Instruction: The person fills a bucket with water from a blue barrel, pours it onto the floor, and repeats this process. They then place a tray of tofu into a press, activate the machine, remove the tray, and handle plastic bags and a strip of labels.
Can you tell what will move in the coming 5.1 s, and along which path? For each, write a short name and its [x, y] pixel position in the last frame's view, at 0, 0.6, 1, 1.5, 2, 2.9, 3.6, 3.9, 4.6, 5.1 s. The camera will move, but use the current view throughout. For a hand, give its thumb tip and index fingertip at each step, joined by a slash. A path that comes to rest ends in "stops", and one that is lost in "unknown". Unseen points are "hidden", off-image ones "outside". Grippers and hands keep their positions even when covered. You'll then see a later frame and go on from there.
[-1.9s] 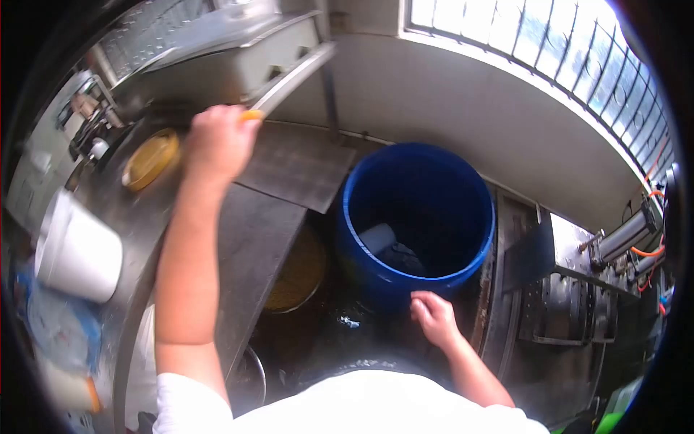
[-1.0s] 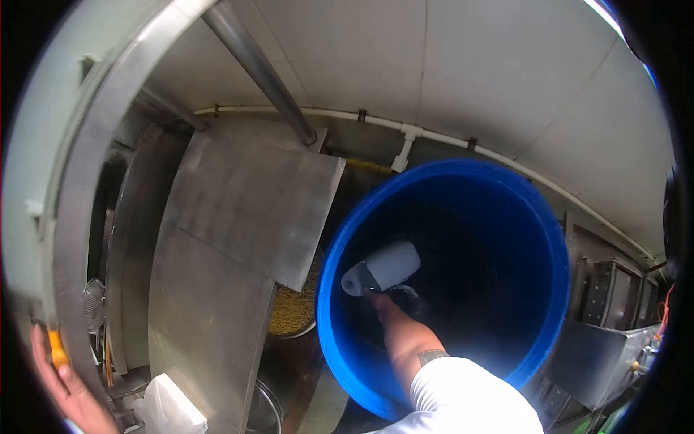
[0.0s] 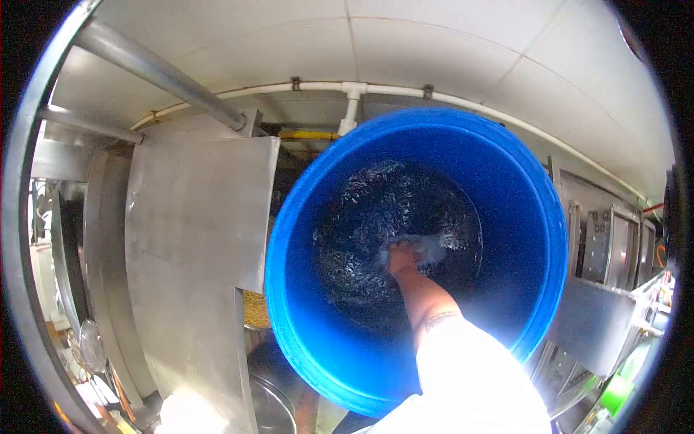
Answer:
translucent white plastic jug scoop: [418, 251] [424, 334] hidden outside outside outside outside outside hidden outside
right hand: [392, 257]/[395, 242] [422, 333]/[432, 316] unknown

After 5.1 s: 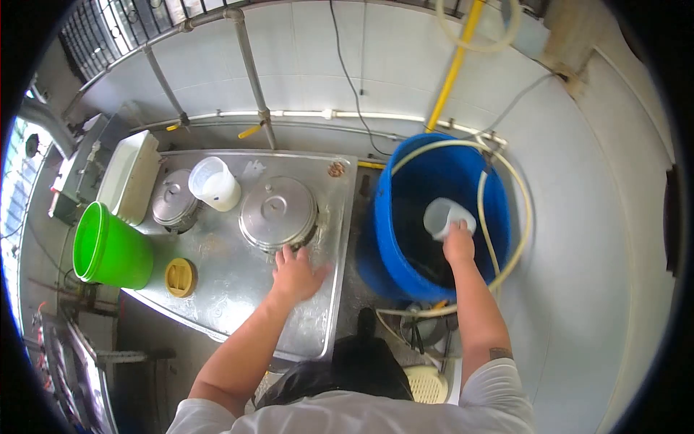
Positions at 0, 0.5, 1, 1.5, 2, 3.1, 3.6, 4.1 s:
translucent white plastic jug scoop: [448, 219] [428, 253] [429, 225] [385, 186] [442, 211] [418, 220] [395, 317] [251, 404]
left hand: [322, 263]/[300, 243] [317, 261]/[297, 254] [315, 263]/[293, 254] [318, 198]/[314, 195] [301, 257]/[281, 248] [283, 266]/[280, 271] [288, 404]/[284, 393] [236, 429]/[230, 432]
right hand: [447, 238]/[452, 225] [413, 252]/[416, 245] [429, 210]/[432, 205] [312, 189]/[314, 166] [422, 214]/[421, 198] [414, 222]/[413, 226] [344, 362]/[334, 336] outside

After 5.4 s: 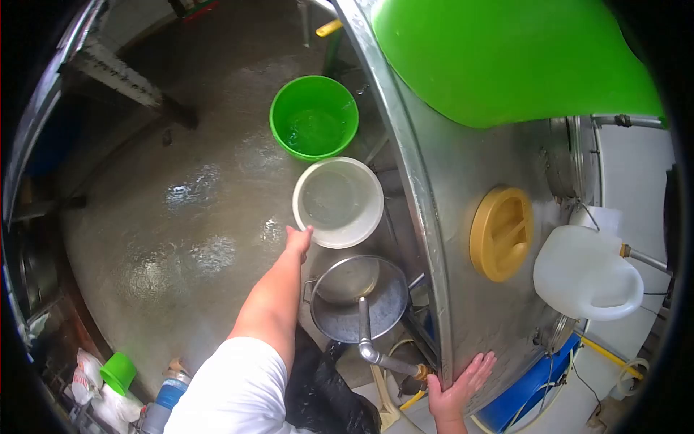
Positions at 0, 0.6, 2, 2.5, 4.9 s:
white plastic bucket: [337, 203] [234, 284] hidden [554, 422] hidden
left hand: [311, 224]/[291, 225] [203, 298]/[196, 286] unknown

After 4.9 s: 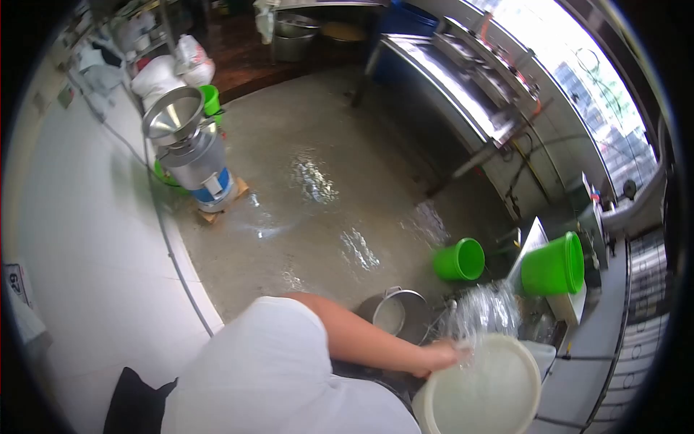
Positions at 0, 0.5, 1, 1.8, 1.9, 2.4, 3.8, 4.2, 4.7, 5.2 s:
white plastic bucket: hidden [324, 276] [217, 315] [231, 270] [240, 217] [312, 147] [312, 94] [297, 65] [337, 31] [352, 18]

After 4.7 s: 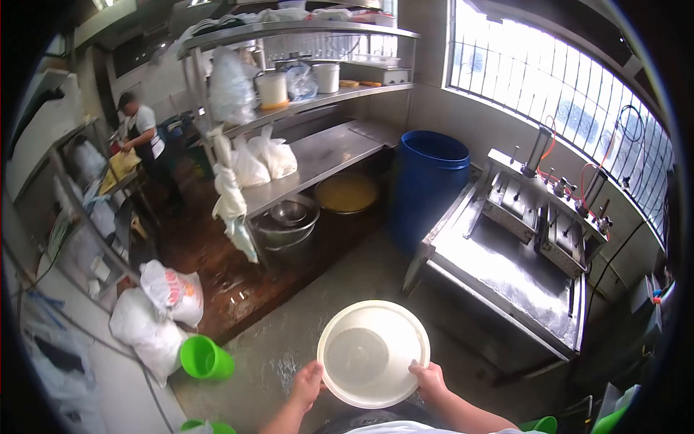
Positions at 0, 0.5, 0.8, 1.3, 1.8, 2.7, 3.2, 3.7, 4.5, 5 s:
white plastic bucket: [373, 354] [373, 266] [373, 224] [425, 135] [431, 148] [424, 189] [433, 141] [405, 122] [278, 259] [275, 291]
left hand: [324, 366]/[326, 362] [323, 282]/[324, 288] [327, 243]/[325, 248] [328, 192]/[324, 197] [342, 186]/[338, 190] [363, 171]/[358, 177] [353, 183]/[348, 186] [357, 120]/[360, 124] [258, 249]/[256, 258] [237, 284]/[237, 288]
right hand: [409, 364]/[409, 361] [407, 267]/[404, 269] [396, 223]/[396, 226] [428, 129]/[431, 133] [443, 136]/[445, 138] [412, 172]/[412, 174] [443, 124]/[444, 124] [414, 101]/[417, 98] [289, 276]/[286, 272] [289, 265]/[294, 275]

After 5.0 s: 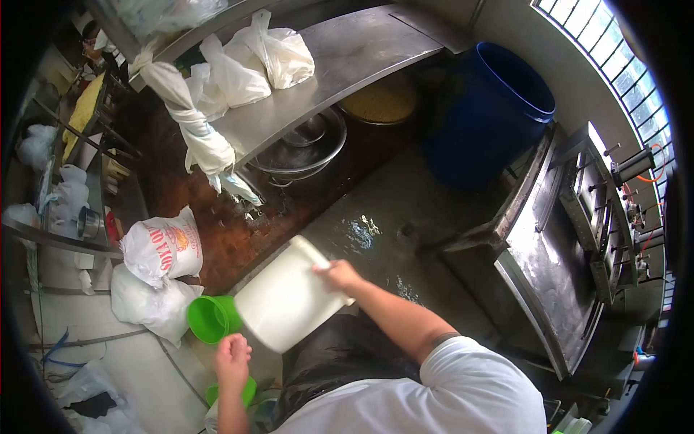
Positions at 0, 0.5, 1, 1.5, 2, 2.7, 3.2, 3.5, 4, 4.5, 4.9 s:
white plastic bucket: [293, 295] [354, 238] [283, 307] [302, 323] [455, 399] outside outside stops
left hand: [242, 337]/[243, 335] [255, 361]/[252, 359] [225, 374]/[230, 377] [265, 365]/[272, 358] outside [395, 385]/[387, 370] [500, 387]/[493, 382] [448, 389]/[445, 383] [489, 419]/[478, 414] outside/[408, 433] [448, 413]/[435, 407]
right hand: [311, 266]/[319, 274] [347, 240]/[357, 242] [254, 325]/[264, 319] [347, 317]/[349, 322] outside outside outside outside outside outside [522, 414]/[523, 409]

